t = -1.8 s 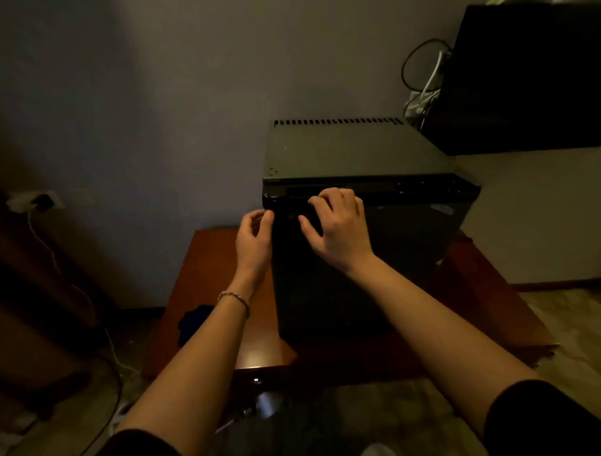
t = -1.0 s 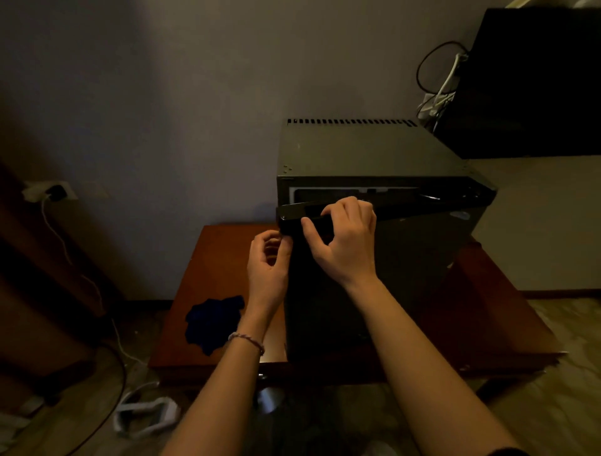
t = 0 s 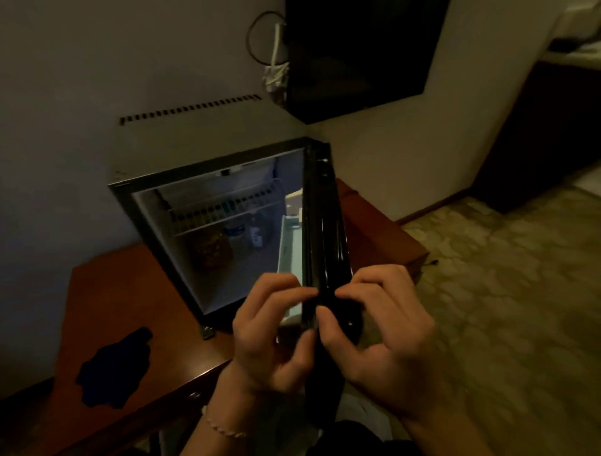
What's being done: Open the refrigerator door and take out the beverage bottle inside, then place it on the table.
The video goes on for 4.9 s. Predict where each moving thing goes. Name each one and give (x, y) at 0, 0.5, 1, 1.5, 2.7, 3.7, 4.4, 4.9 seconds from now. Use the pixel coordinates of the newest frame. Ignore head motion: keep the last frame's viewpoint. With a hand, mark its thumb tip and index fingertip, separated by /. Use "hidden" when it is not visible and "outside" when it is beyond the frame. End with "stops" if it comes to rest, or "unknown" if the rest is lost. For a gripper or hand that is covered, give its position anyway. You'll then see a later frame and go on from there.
black mini fridge door: (321, 277) (367, 271) (389, 252) (409, 241) (370, 197) stops
green-capped water bottle: (236, 235) (236, 235) (236, 235) (236, 235) (234, 236) (238, 247) (172, 326) (74, 321)
small white-capped bottle: (255, 231) (255, 231) (255, 231) (255, 231) (254, 230) (263, 242) (202, 317) (116, 309)
left hand: (308, 318)/(312, 289) (426, 224)/(423, 192) (420, 176)/(407, 155) (371, 164)/(365, 152) (243, 240)/(225, 232) (249, 240)/(233, 240) (182, 312)/(154, 315) (87, 308)/(56, 315)
right hand: (324, 303)/(341, 296) (459, 232)/(483, 225) (443, 173)/(463, 164) (403, 161)/(420, 153) (251, 234)/(256, 223) (258, 243)/(261, 240) (193, 325)/(195, 307) (103, 317)/(109, 301)

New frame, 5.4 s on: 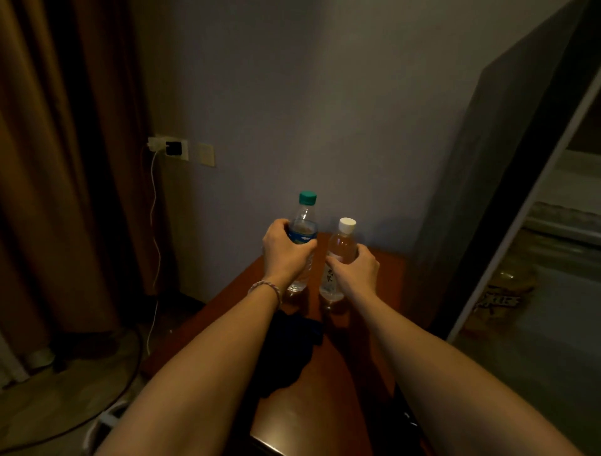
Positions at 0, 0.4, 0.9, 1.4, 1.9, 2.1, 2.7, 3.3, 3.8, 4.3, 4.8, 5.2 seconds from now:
yellow iced tea bottle: (501, 296) (501, 296) (501, 296) (501, 296) (501, 296) (501, 296) (501, 283) (521, 300) (584, 377) (456, 405) (357, 329) (370, 293)
left hand: (315, 241)/(297, 226) (319, 241)/(301, 225) (313, 248)/(290, 237) (384, 311)/(361, 280) (554, 444)/(525, 381) (576, 423)/(551, 374) (522, 381)/(499, 337) (521, 389)/(499, 347) (536, 417)/(495, 361) (392, 374)/(372, 337) (291, 317)/(274, 299) (296, 307)/(282, 282)
right hand: (330, 255)/(341, 249) (329, 257)/(342, 249) (331, 278)/(347, 268) (374, 358)/(381, 330) (578, 441)/(587, 408) (572, 393)/(588, 367) (475, 285)/(521, 275) (489, 297)/(546, 283) (551, 372)/outside (415, 407)/(478, 340) (323, 304)/(393, 274) (335, 281)/(404, 269)

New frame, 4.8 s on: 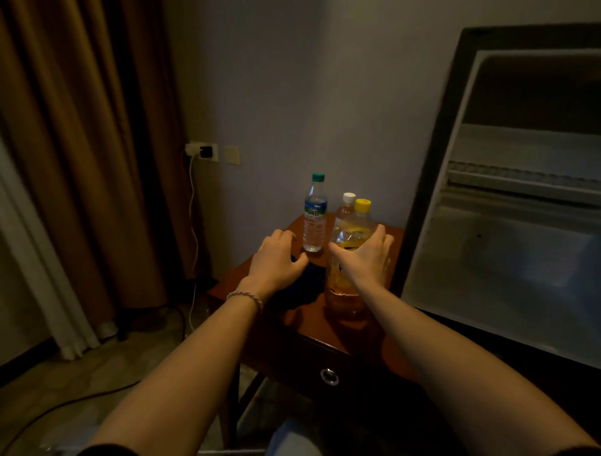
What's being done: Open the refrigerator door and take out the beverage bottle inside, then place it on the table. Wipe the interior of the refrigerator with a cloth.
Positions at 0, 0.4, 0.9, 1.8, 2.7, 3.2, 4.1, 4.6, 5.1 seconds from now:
yellow iced tea bottle: (352, 260) (365, 242) stops
dark blue cloth: (300, 285) (300, 285) (300, 285) (303, 292) (439, 282) (434, 289) (438, 293) (436, 266) (442, 293)
left hand: (307, 252)/(295, 243) (311, 254)/(300, 240) (304, 255)/(293, 256) (272, 276)/(271, 282) (406, 255)/(399, 257) (405, 255)/(401, 259) (412, 261)/(398, 253) (415, 262)/(401, 260) (413, 261)/(412, 266)
right hand: (328, 243)/(377, 223) (338, 235)/(389, 225) (334, 240)/(372, 217) (281, 301)/(284, 279) (417, 281)/(421, 264) (411, 294)/(411, 276) (415, 295)/(411, 280) (415, 260)/(417, 251) (414, 288)/(414, 275)

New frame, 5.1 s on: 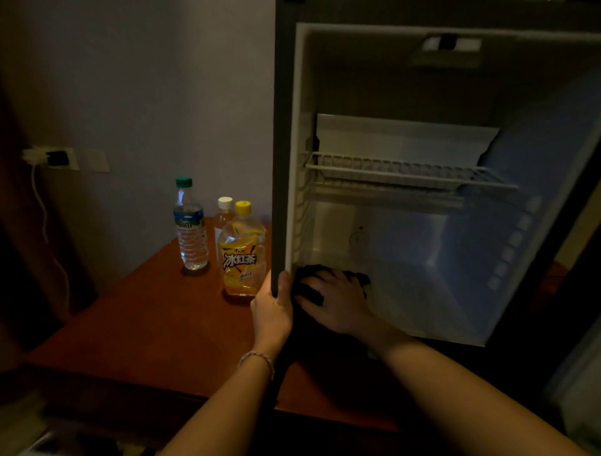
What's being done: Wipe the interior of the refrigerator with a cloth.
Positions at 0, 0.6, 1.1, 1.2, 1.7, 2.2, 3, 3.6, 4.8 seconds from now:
dark blue cloth: (326, 296) (327, 265) (330, 303) (328, 303) (330, 263) (336, 292) (341, 268) (344, 304) (349, 287)
right hand: (296, 297)/(299, 281) (303, 264)/(310, 253) (304, 303)/(304, 292) (305, 300)/(305, 290) (310, 260)/(314, 250) (315, 288)/(316, 282) (320, 265)/(323, 256) (313, 303)/(323, 283) (327, 288)/(331, 280)

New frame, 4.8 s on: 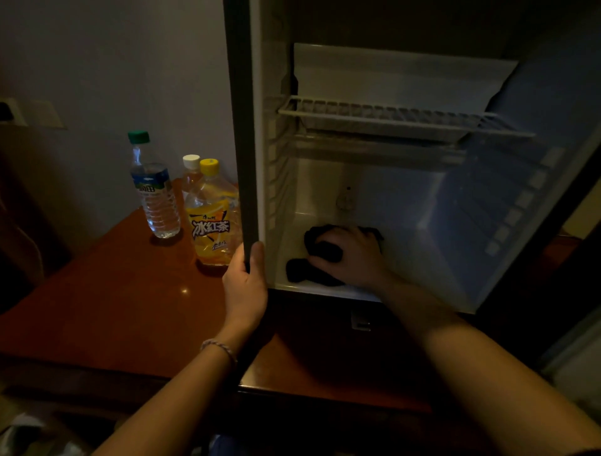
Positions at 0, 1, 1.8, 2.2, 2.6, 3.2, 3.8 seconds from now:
dark blue cloth: (334, 254) (345, 232) (362, 274) (359, 235) (358, 249) (370, 280) (366, 236)
left hand: (259, 241)/(267, 244) (258, 243)/(270, 246) (259, 239)/(254, 244) (259, 240)/(255, 249) (260, 240)/(262, 251) stops
right hand: (310, 256)/(315, 247) (320, 232)/(323, 222) (338, 277)/(339, 261) (333, 237)/(338, 230) (332, 248)/(337, 242) (342, 278)/(346, 262) (339, 233)/(347, 229)

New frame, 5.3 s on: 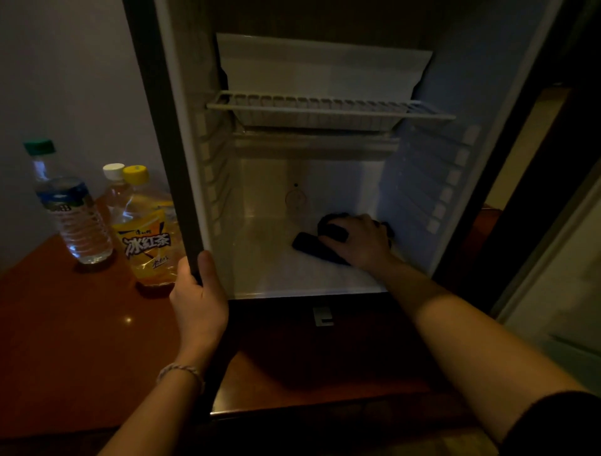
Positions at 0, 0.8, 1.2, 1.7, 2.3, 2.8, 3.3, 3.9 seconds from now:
dark blue cloth: (343, 239) (351, 255) (346, 233) (366, 278) (348, 235) (364, 259) (364, 249) (359, 237)
right hand: (320, 236)/(324, 226) (330, 254)/(332, 242) (323, 229)/(329, 224) (345, 281)/(358, 271) (330, 227)/(340, 224) (345, 250)/(360, 243) (345, 239)/(363, 236) (341, 232)/(357, 226)

